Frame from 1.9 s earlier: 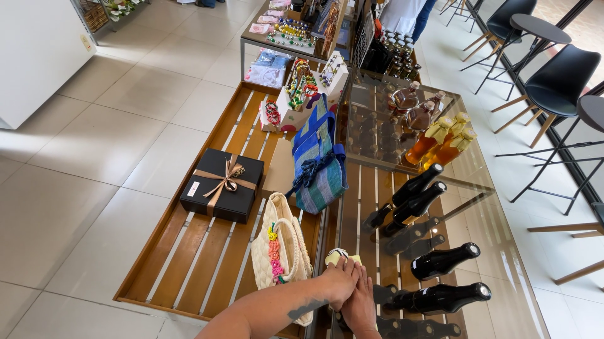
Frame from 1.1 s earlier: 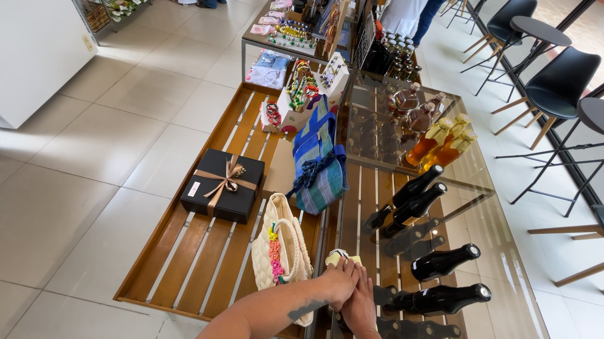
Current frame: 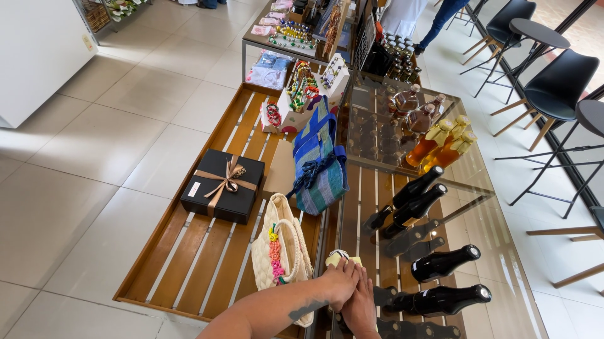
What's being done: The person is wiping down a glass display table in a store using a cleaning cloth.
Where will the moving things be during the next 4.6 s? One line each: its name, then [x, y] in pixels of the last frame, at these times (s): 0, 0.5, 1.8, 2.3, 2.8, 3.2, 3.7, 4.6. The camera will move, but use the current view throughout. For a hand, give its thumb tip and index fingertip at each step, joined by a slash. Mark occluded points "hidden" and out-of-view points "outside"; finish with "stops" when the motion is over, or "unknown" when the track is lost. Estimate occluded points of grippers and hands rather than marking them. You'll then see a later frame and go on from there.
yellow patterned cleaning cloth: [342, 259] [342, 259] [343, 283] [339, 257] [341, 242] [342, 255] [343, 280] [338, 270]
left hand: [334, 308]/[357, 266] [334, 308]/[357, 266] [338, 338]/[358, 297] [334, 303]/[356, 263] [335, 286]/[355, 247] [334, 298]/[354, 260] [333, 331]/[354, 290] [331, 323]/[352, 276]
right hand: [337, 292]/[349, 265] [338, 292]/[349, 265] [344, 318]/[351, 296] [335, 293]/[346, 263] [342, 273]/[348, 248] [339, 288]/[348, 261] [337, 316]/[347, 287] [334, 302]/[346, 275]

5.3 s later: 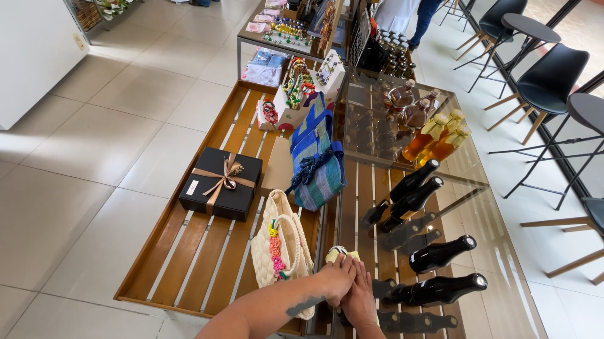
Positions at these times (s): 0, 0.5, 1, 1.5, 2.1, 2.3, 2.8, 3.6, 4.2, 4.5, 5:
yellow patterned cleaning cloth: [342, 256] [342, 261] [343, 264] [342, 263] [341, 224] [342, 220] [339, 259] [340, 241] [343, 214] [344, 214] [348, 225]
left hand: [335, 306]/[354, 262] [335, 316]/[354, 270] [336, 319]/[353, 272] [336, 315]/[353, 270] [338, 271]/[356, 228] [341, 267]/[358, 223] [334, 327]/[350, 266] [337, 295]/[354, 244] [341, 259]/[358, 214] [340, 258]/[356, 218] [343, 250]/[346, 224]
right hand: [340, 289]/[346, 260] [339, 293]/[351, 266] [341, 295]/[351, 271] [341, 294]/[351, 269] [342, 259]/[349, 231] [344, 251]/[350, 226] [342, 292]/[346, 268] [342, 275]/[346, 248] [344, 248]/[351, 216] [344, 246]/[351, 215] [347, 249]/[348, 229]

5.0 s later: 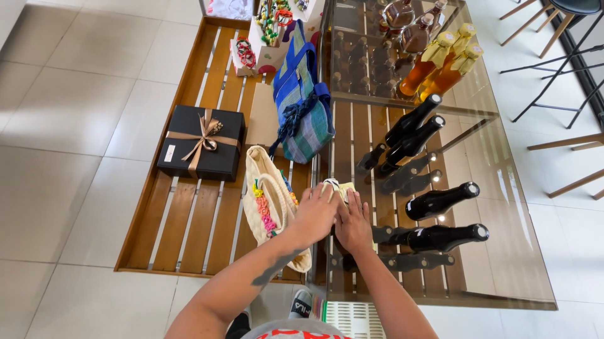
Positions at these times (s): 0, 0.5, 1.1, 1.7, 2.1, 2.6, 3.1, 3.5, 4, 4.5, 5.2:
yellow patterned cleaning cloth: [337, 192] [335, 210] [334, 212] [333, 222] [334, 221] [331, 196] [334, 188] [336, 217] [345, 215] [345, 172] [345, 221]
left hand: [332, 221]/[334, 192] [302, 209]/[307, 180] [313, 217]/[320, 189] [359, 282]/[362, 238] [360, 285]/[366, 235] [364, 252]/[362, 211] [369, 239]/[362, 201] [367, 279]/[363, 229] [380, 279]/[379, 234] [363, 237]/[376, 179] [377, 276]/[371, 225]
right hand: [337, 217]/[338, 195] [333, 227]/[330, 208] [332, 230]/[330, 211] [330, 254]/[335, 224] [327, 260]/[336, 224] [327, 228]/[332, 198] [330, 217]/[333, 189] [328, 252]/[333, 219] [344, 253]/[353, 221] [339, 201]/[347, 172] [335, 258]/[346, 221]

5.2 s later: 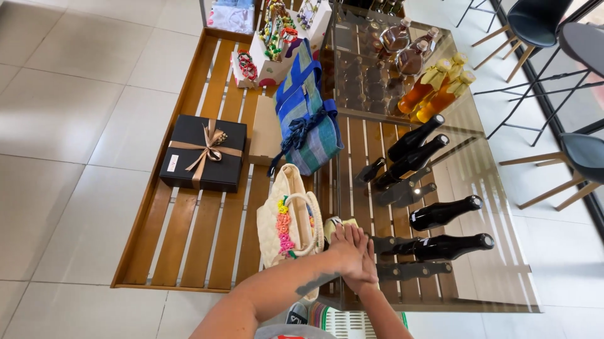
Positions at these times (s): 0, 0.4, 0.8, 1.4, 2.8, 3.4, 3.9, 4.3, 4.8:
yellow patterned cleaning cloth: [340, 229] [355, 262] [345, 208] [306, 208] [203, 199] [210, 180] [198, 234] [191, 225] [185, 245]
left hand: [373, 280]/[365, 232] [376, 308]/[383, 285] [323, 249]/[320, 218] [298, 228]/[298, 213] [191, 204]/[180, 196] [199, 196]/[205, 182] [183, 258]/[188, 241] [171, 250]/[177, 232] [160, 261]/[166, 254]
right hand: [331, 266]/[340, 229] [359, 288]/[366, 266] [345, 225]/[356, 206] [311, 226]/[311, 201] [210, 204]/[220, 193] [209, 194]/[209, 182] [207, 250]/[189, 240] [185, 240]/[174, 226] [181, 265]/[167, 250]

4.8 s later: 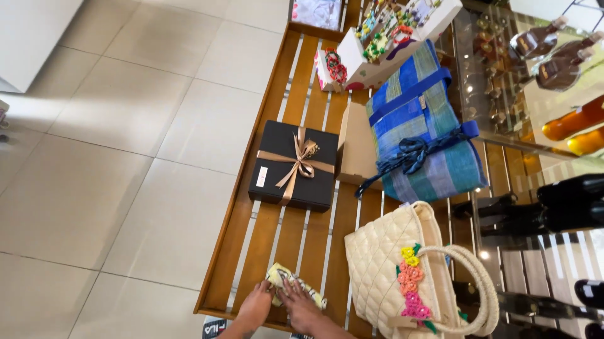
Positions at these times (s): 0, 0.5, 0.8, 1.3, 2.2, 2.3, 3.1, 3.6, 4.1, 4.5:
yellow patterned cleaning cloth: [294, 284] [283, 248] [288, 288] [329, 248] [304, 219] [305, 218] [298, 241] [363, 203] [387, 192] [390, 209]
left hand: [267, 299]/[272, 289] [256, 261]/[262, 243] [264, 301]/[267, 293] [291, 270]/[290, 247] [278, 243]/[292, 228] [273, 242]/[291, 226] [274, 247]/[293, 244] [325, 200]/[344, 194] [325, 193]/[346, 191] [330, 183]/[351, 185]
right hand: [296, 312]/[277, 289] [273, 272]/[266, 244] [283, 310]/[274, 302] [325, 267]/[332, 252] [294, 249]/[299, 229] [300, 246]/[307, 228] [286, 269]/[288, 257] [356, 205]/[364, 201] [377, 191]/[385, 188] [391, 212]/[398, 212]

